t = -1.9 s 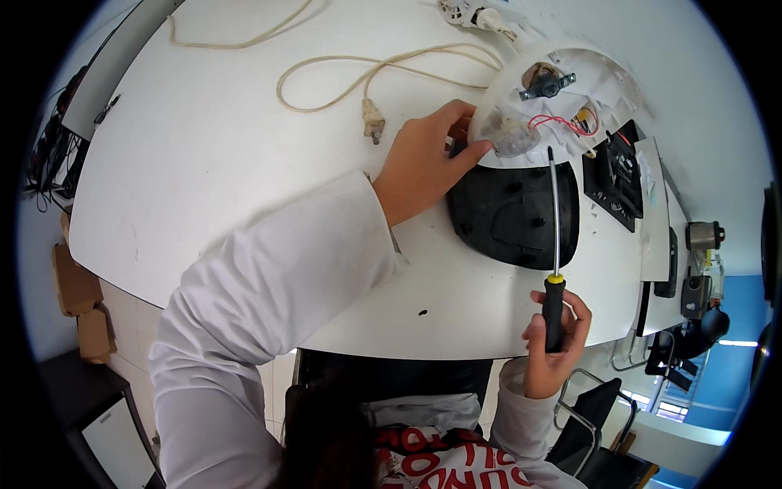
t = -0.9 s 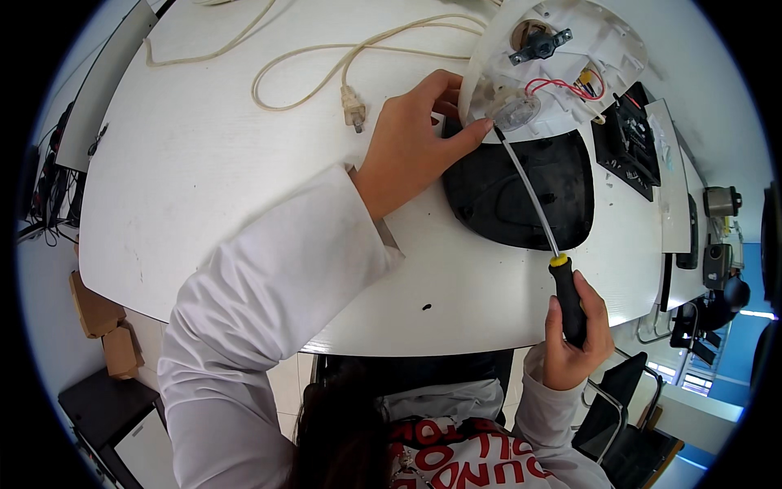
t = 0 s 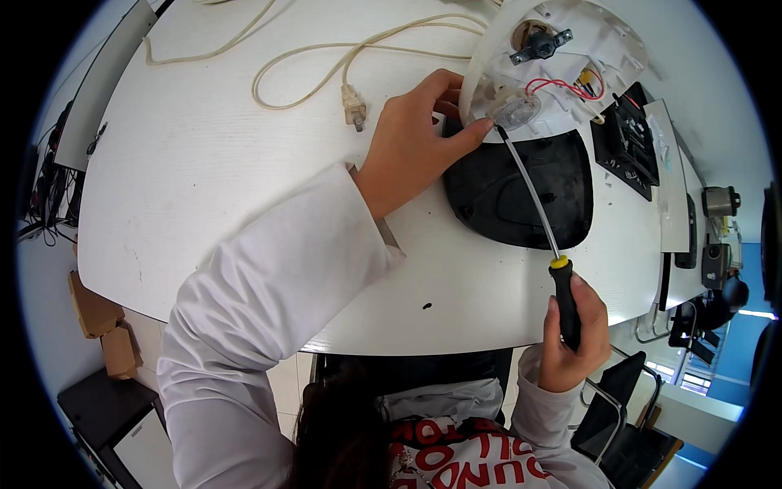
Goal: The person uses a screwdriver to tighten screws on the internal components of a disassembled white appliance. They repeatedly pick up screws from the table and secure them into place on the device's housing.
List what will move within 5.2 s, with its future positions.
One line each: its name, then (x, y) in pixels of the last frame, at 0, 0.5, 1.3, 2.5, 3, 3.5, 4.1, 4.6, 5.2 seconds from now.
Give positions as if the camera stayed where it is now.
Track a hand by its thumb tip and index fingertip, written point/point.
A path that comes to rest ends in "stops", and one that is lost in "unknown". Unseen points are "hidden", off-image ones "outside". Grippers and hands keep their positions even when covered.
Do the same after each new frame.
black and yellow screwdriver: (555, 248) (551, 252) (550, 255) (549, 253) (548, 254) (539, 260) (538, 254) (519, 253) (575, 250)
left hand: (491, 127)/(468, 95) (496, 127)/(474, 98) (498, 127)/(474, 99) (496, 127)/(471, 98) (496, 127)/(473, 99) (488, 124)/(470, 95) (482, 118)/(470, 97) (482, 117)/(467, 94) (501, 130)/(484, 101)
right hand: (556, 304)/(575, 277) (549, 307)/(565, 284) (549, 313)/(563, 285) (547, 311)/(564, 283) (545, 309)/(559, 283) (537, 325)/(556, 289) (546, 309)/(551, 277) (545, 310)/(514, 283) (590, 312)/(589, 286)

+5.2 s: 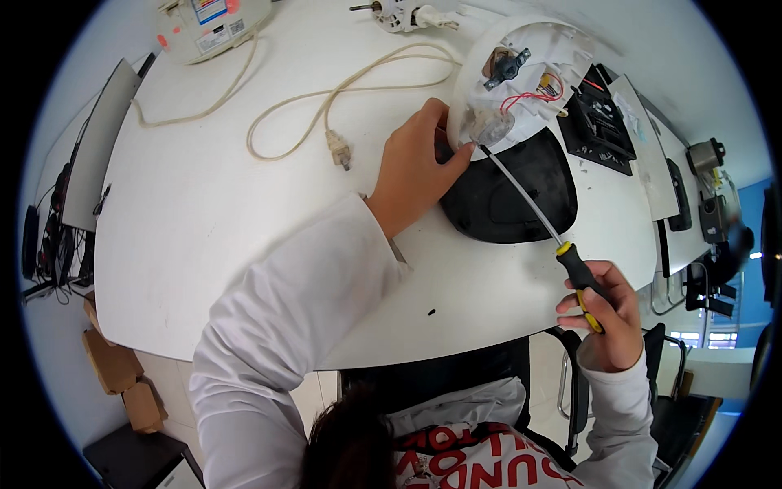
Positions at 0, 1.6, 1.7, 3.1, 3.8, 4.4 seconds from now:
black and yellow screwdriver: (558, 238) (557, 253) (554, 253) (552, 253) (541, 252) (511, 265)
right hand: (583, 292)/(578, 268) (570, 294)/(571, 278) (572, 293)/(564, 283) (558, 301)/(562, 281) (577, 272)/(542, 283) (532, 292)/(505, 300)

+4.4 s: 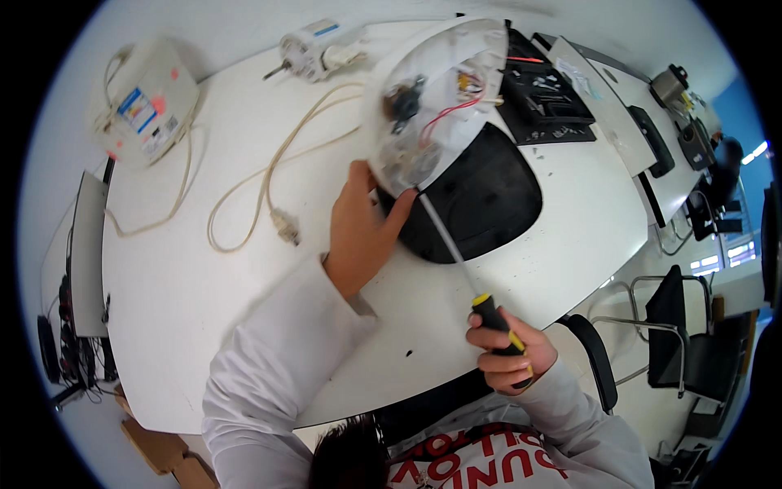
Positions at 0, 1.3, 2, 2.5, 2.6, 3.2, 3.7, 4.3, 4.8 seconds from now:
black and yellow screwdriver: (474, 287) (537, 150) (543, 148) (510, 222) (504, 221) (532, 214) (492, 250) stops
white appliance housing with red wires: (434, 104) (412, 101) (417, 100) (435, 104) stops
left hand: (409, 191)/(380, 178) (383, 185)/(356, 166) (387, 183)/(357, 164) (480, 271)/(493, 250) (479, 277)/(491, 258) (443, 234)/(442, 228) (415, 209)/(407, 199) (416, 209)/(406, 204) (405, 204)/(397, 204)
right hand: (504, 306)/(474, 324) (548, 173)/(557, 159) (550, 170)/(561, 156) (496, 270)/(511, 239) (487, 276)/(501, 243) (512, 262)/(521, 236) (506, 272)/(513, 241) stops

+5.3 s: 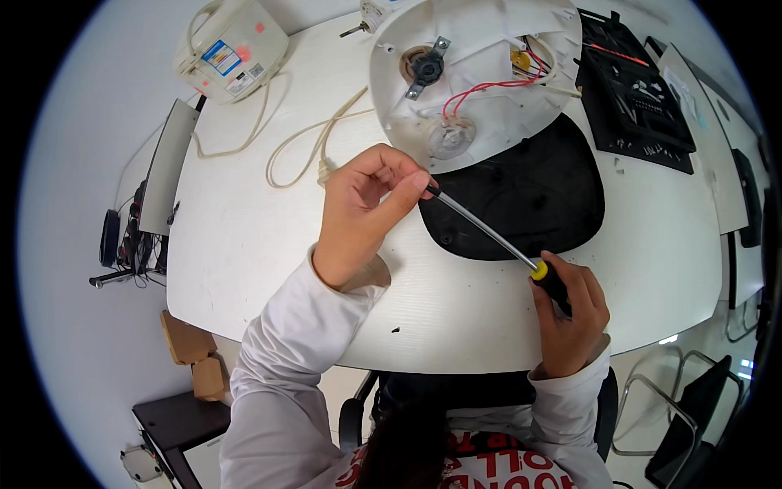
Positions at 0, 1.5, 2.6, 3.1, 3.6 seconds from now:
black and yellow screwdriver: (524, 259) (525, 255) (604, 230) (571, 281) (550, 273)
small metal screw: hidden (426, 174) (627, 67) (547, 104) (473, 145)
left hand: (422, 177)/(419, 180) (413, 171)/(424, 167) (410, 183)/(399, 149) (431, 156)/(374, 99) (451, 149)/(411, 108)
right hand: (534, 288)/(550, 256) (534, 282)/(556, 266) (569, 281)/(598, 245) (574, 339)/(603, 315) (557, 337)/(588, 306)

